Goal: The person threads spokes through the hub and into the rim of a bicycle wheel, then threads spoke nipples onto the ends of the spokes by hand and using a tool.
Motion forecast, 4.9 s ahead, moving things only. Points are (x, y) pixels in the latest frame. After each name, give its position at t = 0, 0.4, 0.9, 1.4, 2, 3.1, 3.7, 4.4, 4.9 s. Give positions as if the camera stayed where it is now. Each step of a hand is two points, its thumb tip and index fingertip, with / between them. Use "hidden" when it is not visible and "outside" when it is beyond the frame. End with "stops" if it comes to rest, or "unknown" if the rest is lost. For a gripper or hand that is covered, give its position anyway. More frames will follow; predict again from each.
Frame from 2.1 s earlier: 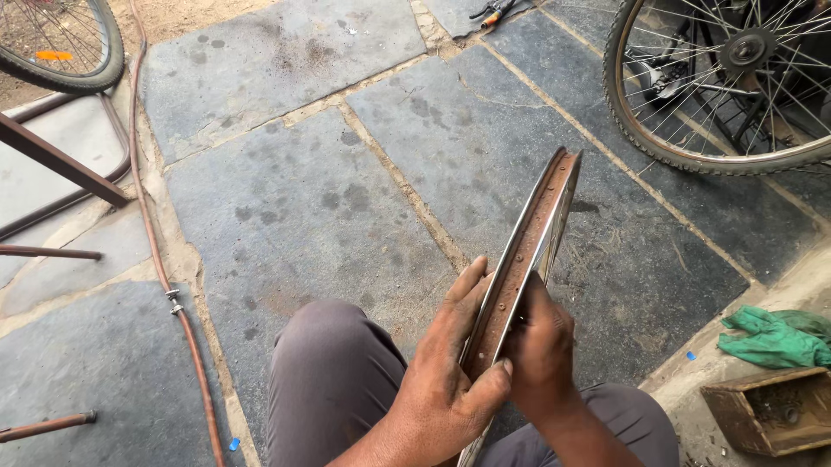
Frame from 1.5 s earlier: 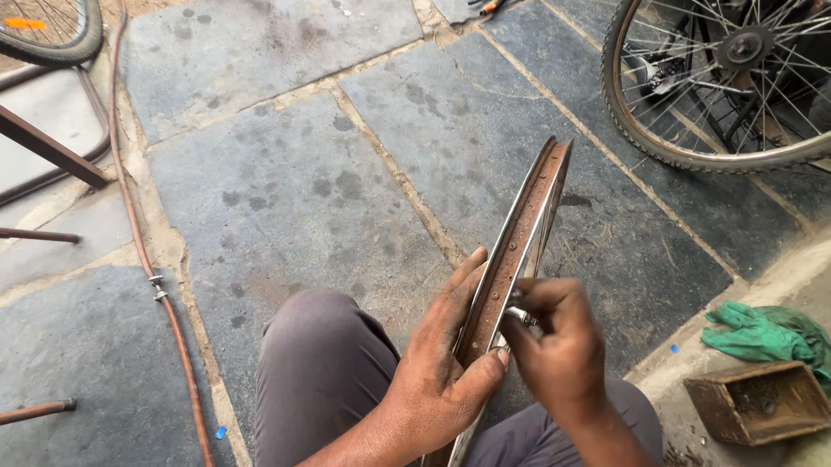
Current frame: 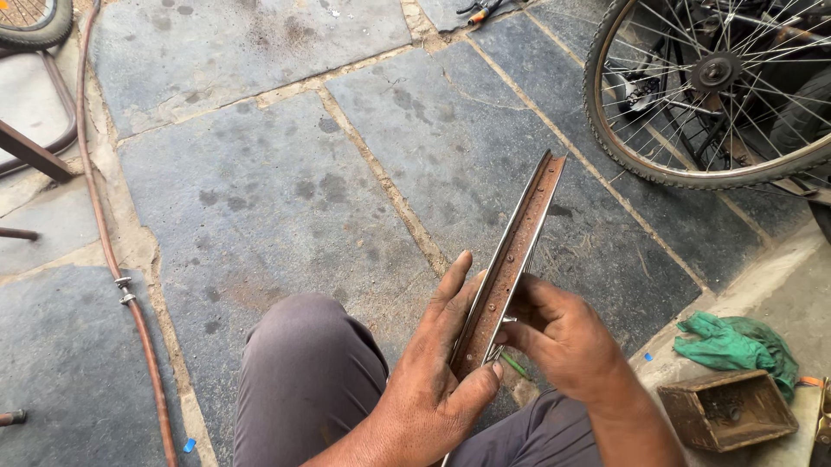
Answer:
bicycle wheel with rusty rim: (501, 305) (501, 309) (516, 307) (514, 305) (576, 324) (648, 326) (607, 340) (592, 336) (529, 330)
thin steel spoke: hidden hidden hidden hidden hidden hidden outside outside (644, 361)
left hand: (490, 371)/(476, 282) (491, 379)/(477, 278) (502, 378)/(492, 283) (506, 366)/(477, 272) (544, 362)/(540, 317) (609, 369)/(595, 299) (564, 340)/(569, 305) (543, 372)/(537, 297) (473, 364)/(457, 297)
right hand: (490, 319)/(484, 287) (480, 330)/(509, 315) (481, 323)/(490, 293) (489, 315)/(504, 292) (531, 319)/(559, 315) outside outside outside (621, 358)/(623, 356)

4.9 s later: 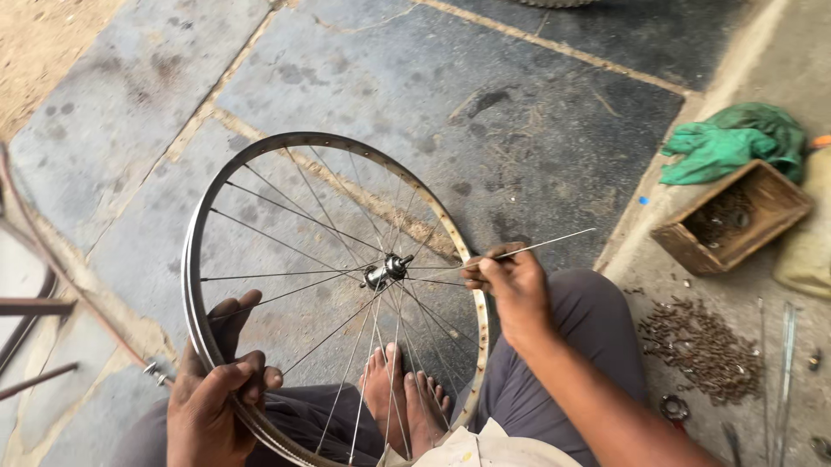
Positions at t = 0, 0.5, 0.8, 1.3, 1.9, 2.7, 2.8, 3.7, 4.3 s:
bicycle wheel with rusty rim: (340, 296) (326, 285) (322, 288) (318, 287) (273, 339) (224, 419) (218, 437) (217, 358) (259, 335)
thin steel spoke: (513, 252) (464, 245) (469, 245) (515, 213) (435, 263) (391, 299) (391, 305) outside (208, 367)
left hand: (245, 375)/(232, 309) (234, 360)/(225, 303) (232, 360)/(223, 303) (236, 337)/(231, 273) (163, 346)/(183, 290) (113, 382)/(132, 335) (114, 397)/(132, 345) outside (181, 355)/(196, 355)
right hand: (484, 262)/(490, 257) (443, 253)/(447, 249) (447, 250)/(451, 247) (501, 215)/(490, 220) (421, 266)/(426, 262) (379, 294)/(375, 299) (381, 300)/(376, 303) (268, 301)/(288, 290) (335, 317)/(328, 302)

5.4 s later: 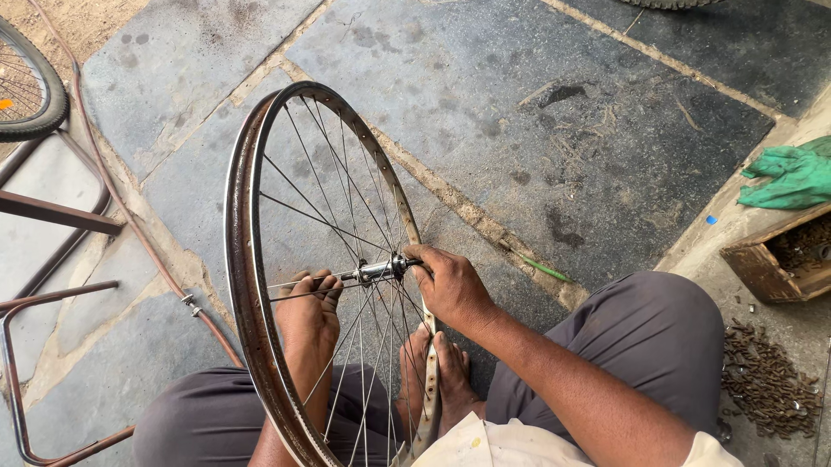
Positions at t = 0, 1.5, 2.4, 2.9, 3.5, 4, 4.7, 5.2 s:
thin steel spoke: (309, 282) (448, 306) (358, 249) (340, 237) (336, 235) (323, 248) hidden hidden
left hand: (306, 275)/(305, 271) (258, 203)/(246, 153) (243, 206)/(247, 186) (261, 130)/(280, 133) (261, 132)/(272, 144) (241, 142)/(272, 153) (253, 263)/(306, 241) (250, 266)/(308, 272)
right hand: (413, 271)/(408, 252) (528, 374)/(500, 332) (356, 266)/(352, 247) (342, 243)/(352, 243) (338, 230)/(341, 221) (323, 208)/(332, 204) (370, 290)/(358, 261) (372, 307)/(357, 278)

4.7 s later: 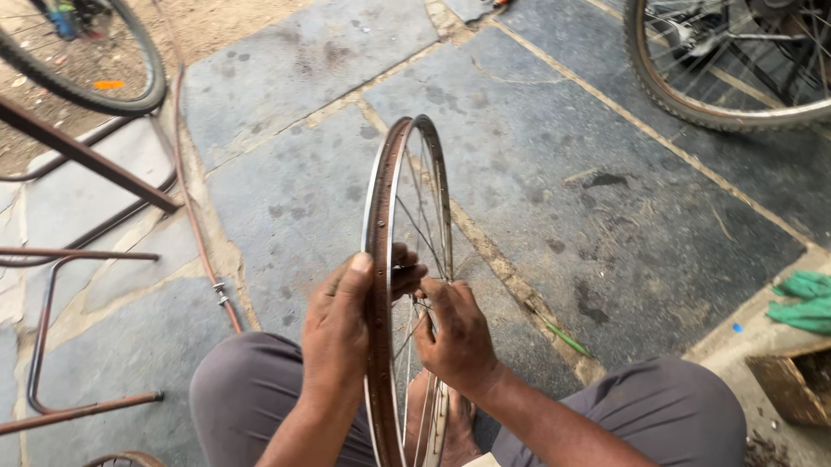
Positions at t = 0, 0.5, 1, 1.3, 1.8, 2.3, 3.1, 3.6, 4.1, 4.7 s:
bicycle wheel with rusty rim: (408, 292) (398, 295) (398, 296) (403, 273) (419, 278) (432, 289) (427, 287) (429, 289) (435, 291) (455, 272)
left hand: (358, 261)/(398, 254) (352, 263)/(389, 281) (362, 267)/(388, 270) (477, 349)/(488, 356) (476, 365)/(480, 378) (480, 378)/(484, 388) (475, 378)/(478, 384) (473, 379)/(477, 383) (479, 375)/(484, 376) (457, 311)/(459, 305)
right hand: (420, 314)/(420, 284) (417, 330)/(415, 299) (484, 367)/(487, 331) outside/(751, 452) outside outside outside outside outside outside

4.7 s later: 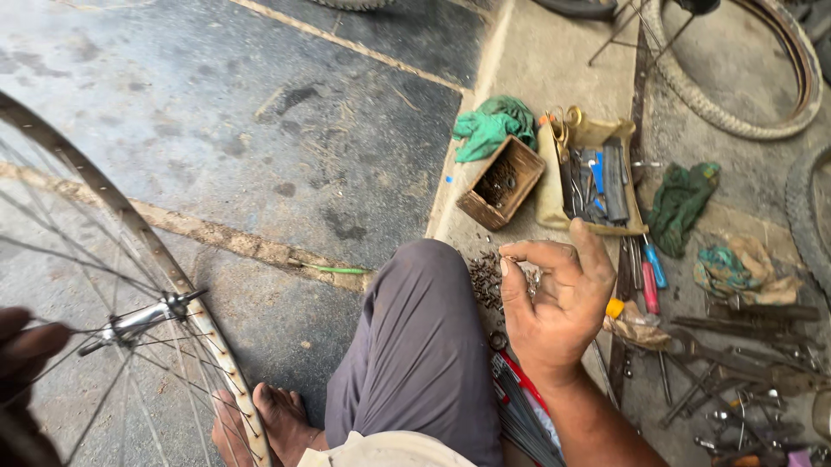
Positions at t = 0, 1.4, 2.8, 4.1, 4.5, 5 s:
bicycle wheel with rusty rim: (97, 318) (137, 328) (155, 339) (153, 334) (144, 335) (140, 332)
small metal spoke nipple: hidden hidden hidden hidden (524, 313) (537, 300)
left hand: (129, 362)/(147, 344) (246, 366)/(260, 359) (266, 375)/(280, 376) (264, 371)/(275, 372) (245, 375)/(276, 372) (260, 371)/(275, 370)
right hand: (508, 264)/(582, 224) (519, 285)/(518, 273) (526, 318)/(528, 311) (525, 316)/(527, 305) (526, 318)/(527, 314) (539, 299)/(560, 279)

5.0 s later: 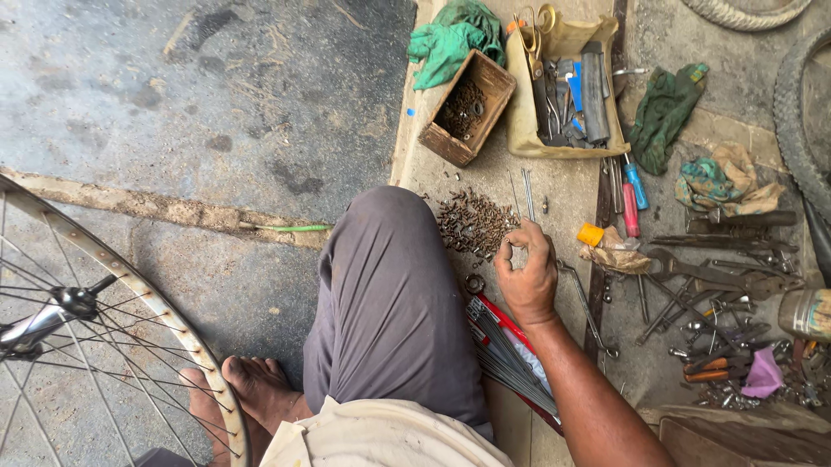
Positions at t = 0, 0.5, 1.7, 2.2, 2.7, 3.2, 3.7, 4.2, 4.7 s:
bicycle wheel with rusty rim: (65, 331) outside outside outside outside outside outside outside outside
small metal spoke nipple: (505, 243) (371, 224) outside outside hidden hidden hidden hidden hidden
left hand: (220, 349)/(238, 345) outside outside outside outside outside outside outside outside
right hand: (507, 240)/(527, 218) (383, 229)/(388, 211) outside outside outside outside outside outside outside

